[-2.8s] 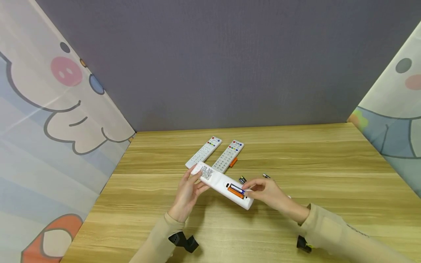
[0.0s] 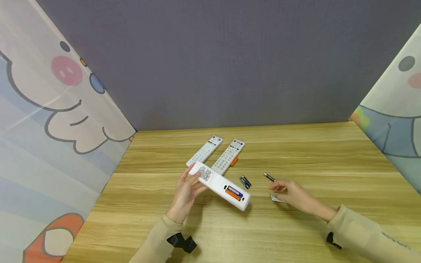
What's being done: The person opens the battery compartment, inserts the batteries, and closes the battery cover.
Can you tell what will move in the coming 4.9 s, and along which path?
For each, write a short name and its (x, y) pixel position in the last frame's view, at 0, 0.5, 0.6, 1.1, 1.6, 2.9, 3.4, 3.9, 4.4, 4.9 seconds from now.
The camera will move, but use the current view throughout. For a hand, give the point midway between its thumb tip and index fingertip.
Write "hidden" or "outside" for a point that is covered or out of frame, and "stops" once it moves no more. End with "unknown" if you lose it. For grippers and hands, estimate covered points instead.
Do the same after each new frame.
white battery cover: (278, 198) (280, 196) (280, 196) (278, 195) (277, 193) (266, 185) (259, 183) (250, 179) (244, 180) (243, 181)
right hand: (273, 196) (275, 199) (275, 199) (275, 201) (275, 199) (265, 188) (258, 186) (251, 185) (245, 187) (244, 188)

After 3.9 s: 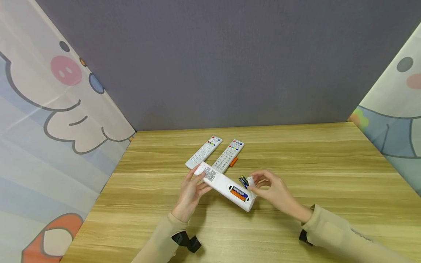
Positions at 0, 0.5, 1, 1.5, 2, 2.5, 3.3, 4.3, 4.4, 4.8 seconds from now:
white battery cover: (251, 183) (246, 184) (244, 185) (244, 187) (243, 189) (244, 190) (244, 194) (245, 194) (244, 194) (242, 191)
right hand: (250, 186) (245, 187) (243, 188) (241, 191) (239, 192) (238, 192) (237, 191) (236, 192) (236, 192) (237, 197)

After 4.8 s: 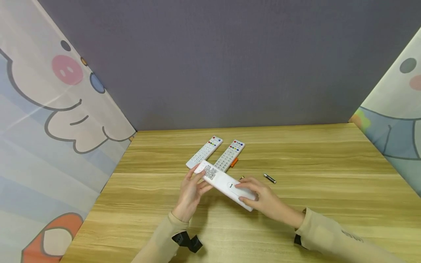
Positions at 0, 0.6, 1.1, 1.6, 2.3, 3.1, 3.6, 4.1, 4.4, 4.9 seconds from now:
white remote control: (225, 186) (224, 185) (226, 184) (226, 181) (224, 183) (221, 188) (202, 184) (178, 174) (167, 172) (161, 169)
left hand: (201, 171) (201, 171) (202, 170) (200, 167) (201, 164) (206, 163) (194, 157) (182, 150) (177, 149) (172, 151)
right hand: (238, 197) (241, 202) (242, 201) (244, 199) (238, 203) (237, 207) (256, 201) (278, 195) (287, 193) (293, 190)

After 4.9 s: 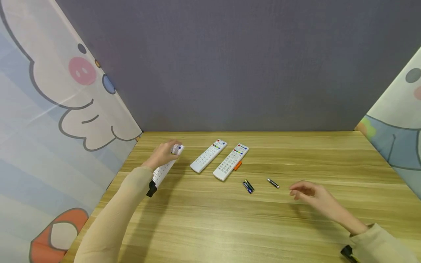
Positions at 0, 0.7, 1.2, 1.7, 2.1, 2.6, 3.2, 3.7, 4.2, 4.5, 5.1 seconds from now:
white remote control: (166, 167) (170, 164) (174, 161) (181, 154) (181, 154) (164, 166) stops
left hand: (177, 151) (179, 152) (180, 154) (182, 155) (182, 154) (189, 150) (201, 151) (208, 155) (210, 159) stops

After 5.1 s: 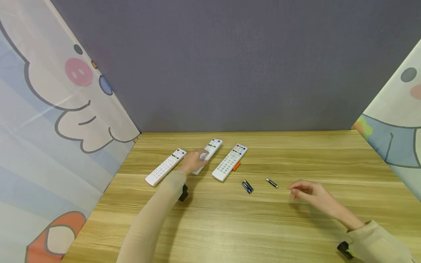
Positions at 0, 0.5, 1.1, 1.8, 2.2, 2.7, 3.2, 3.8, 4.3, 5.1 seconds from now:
white remote control: (208, 155) (207, 153) (214, 149) (217, 148) (218, 150) (220, 152) (223, 157) (229, 161) (231, 165) (232, 172)
white battery cover: hidden hidden hidden hidden hidden hidden (234, 176) (242, 180) (244, 184) (249, 185)
left hand: (207, 159) (206, 156) (212, 151) (213, 151) (214, 153) (216, 157) (221, 164) (228, 168) (224, 164) (211, 155)
right hand: (294, 194) (291, 191) (282, 190) (270, 190) (263, 190) (253, 189) (248, 185) (244, 185) (247, 189) (253, 196)

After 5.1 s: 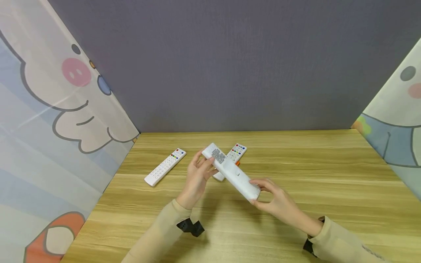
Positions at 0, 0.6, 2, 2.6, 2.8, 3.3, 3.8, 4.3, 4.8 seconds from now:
right hand: (252, 196) (255, 197) (245, 195) (245, 194) (246, 194) (245, 194) (247, 189) (247, 185) (251, 181)

